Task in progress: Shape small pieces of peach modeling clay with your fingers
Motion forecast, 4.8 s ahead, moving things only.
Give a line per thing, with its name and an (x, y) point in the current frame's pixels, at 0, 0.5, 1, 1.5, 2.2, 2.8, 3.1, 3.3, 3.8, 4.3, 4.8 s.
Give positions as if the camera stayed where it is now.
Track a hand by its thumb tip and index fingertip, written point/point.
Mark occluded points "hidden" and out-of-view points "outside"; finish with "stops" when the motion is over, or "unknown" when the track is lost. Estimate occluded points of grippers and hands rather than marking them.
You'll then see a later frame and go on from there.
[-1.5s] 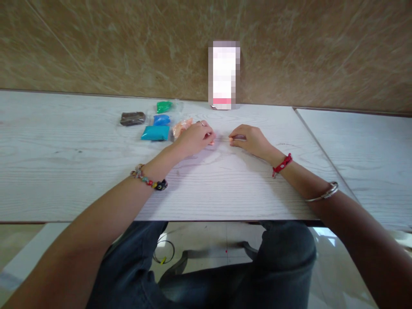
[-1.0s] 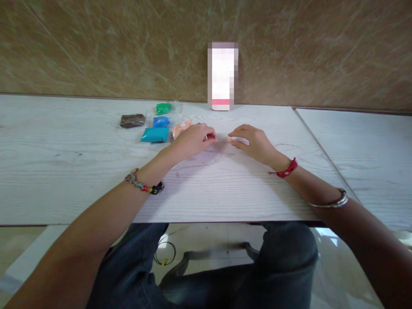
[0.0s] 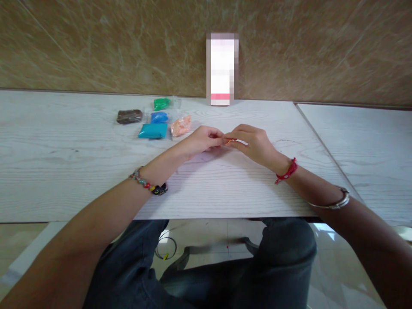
small rolled strip of peach clay: (230, 142) (230, 151) (228, 150) (227, 149) hidden hidden hidden hidden (234, 157) (234, 148) (232, 145)
left hand: (228, 141)/(228, 145) (207, 130)/(208, 131) (207, 129)/(208, 132) (206, 130)/(208, 132) (206, 131)/(208, 132) (206, 132)/(207, 133) (205, 132)/(207, 132) (206, 132)/(208, 134) (206, 132)/(208, 135) (231, 147)/(227, 151) (230, 146)/(229, 152)
right hand: (227, 142)/(223, 139) (231, 149)/(229, 151) (229, 148)/(227, 152) (232, 158)/(227, 154) (234, 164)/(227, 154) (234, 180)/(226, 157) (225, 173)/(221, 149) (229, 182)/(223, 157) (240, 160)/(229, 140) (235, 150)/(235, 151) (235, 146)/(233, 151)

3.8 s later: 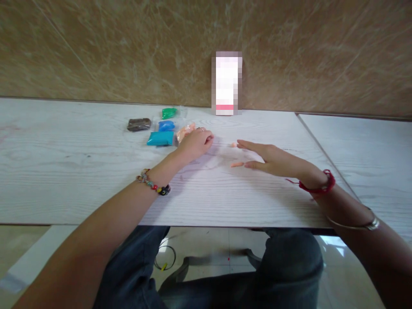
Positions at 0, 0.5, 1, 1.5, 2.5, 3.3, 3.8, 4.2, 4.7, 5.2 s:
small rolled strip of peach clay: (237, 165) (237, 156) (236, 154) (241, 153) (233, 152) (227, 155) (224, 157) (225, 159) (228, 160) (230, 161)
left hand: (211, 140)/(212, 143) (235, 155)/(231, 159) (234, 155)/(233, 160) (232, 149)/(231, 152) (216, 132)/(213, 133) (210, 142)/(210, 136) (217, 151)/(214, 139) (212, 137)/(213, 135) (213, 138)/(213, 141) (213, 139)/(213, 142)
right hand: (243, 168)/(232, 149) (238, 158)/(238, 160) (239, 154)/(237, 159) (240, 154)/(241, 155) (230, 154)/(230, 154) (225, 145)/(219, 140) (227, 159)/(222, 157) (228, 160)/(223, 162) (230, 161)/(228, 161) (231, 163)/(228, 164)

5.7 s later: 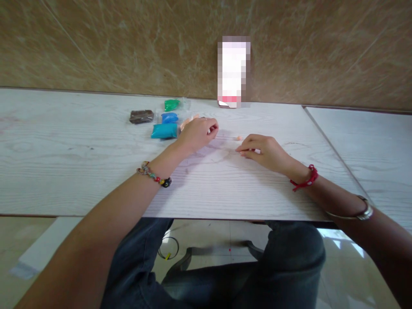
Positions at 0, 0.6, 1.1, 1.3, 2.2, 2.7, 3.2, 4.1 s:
left hand: (217, 130)/(217, 134) (217, 131)/(216, 134) (216, 131)/(216, 135) (216, 131)/(216, 135) (219, 135)/(217, 136) (221, 136)/(219, 139) (226, 140)/(223, 142) (227, 142)/(228, 141)
right hand: (242, 153)/(236, 153) (244, 149)/(246, 152) (241, 150)/(239, 154) (241, 148)/(236, 151) (239, 164)/(235, 154) (243, 168)/(237, 154) (244, 162)/(237, 157) (244, 164)/(237, 154)

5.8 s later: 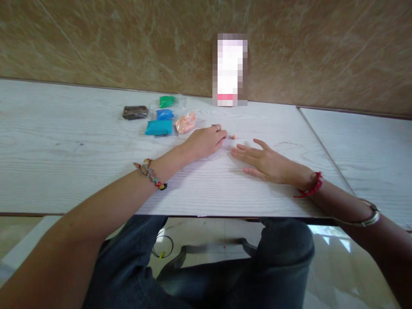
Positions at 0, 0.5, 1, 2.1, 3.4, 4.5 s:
small rolled strip of peach clay: hidden hidden hidden (240, 153) hidden (246, 135)
right hand: (245, 172)/(233, 157) (247, 174)/(232, 160) (249, 167)/(234, 157) (244, 157)/(238, 157) (242, 168)/(231, 154) (248, 137)/(244, 135)

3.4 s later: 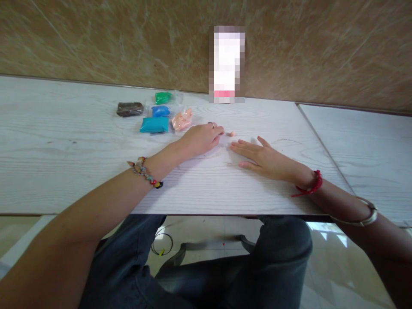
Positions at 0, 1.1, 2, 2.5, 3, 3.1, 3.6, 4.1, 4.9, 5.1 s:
small rolled strip of peach clay: hidden (244, 132) (241, 134) (238, 135) (238, 136) (238, 136) (238, 135) (238, 136) stops
left hand: (218, 137)/(221, 135) (222, 132)/(224, 131) (232, 135)/(232, 134) (231, 134)/(232, 133) (232, 135)/(233, 135) (232, 135)/(234, 135) (234, 136)/(237, 133) (233, 135)/(235, 132) (230, 136)/(233, 130) (230, 136)/(233, 130)
right hand: (239, 165)/(229, 151) (246, 134)/(242, 132) (242, 136)/(240, 136) (241, 138)/(239, 136) (241, 137)/(237, 138) (241, 137)/(237, 138) (242, 137)/(238, 137) (241, 138)/(238, 137) (240, 150)/(235, 138) (243, 153)/(233, 146)

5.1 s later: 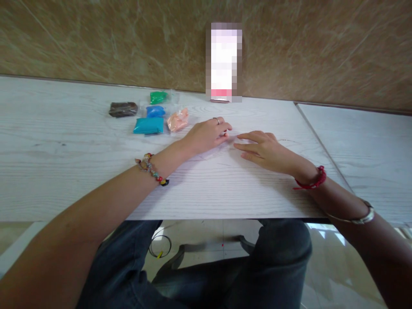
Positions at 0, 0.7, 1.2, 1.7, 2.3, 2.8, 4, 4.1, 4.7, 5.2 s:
right hand: (240, 154)/(231, 147) (239, 155)/(230, 140) (240, 153)/(231, 142) (243, 154)/(234, 142) (242, 153)/(234, 140) (246, 145)/(238, 136) (238, 137)/(237, 138) stops

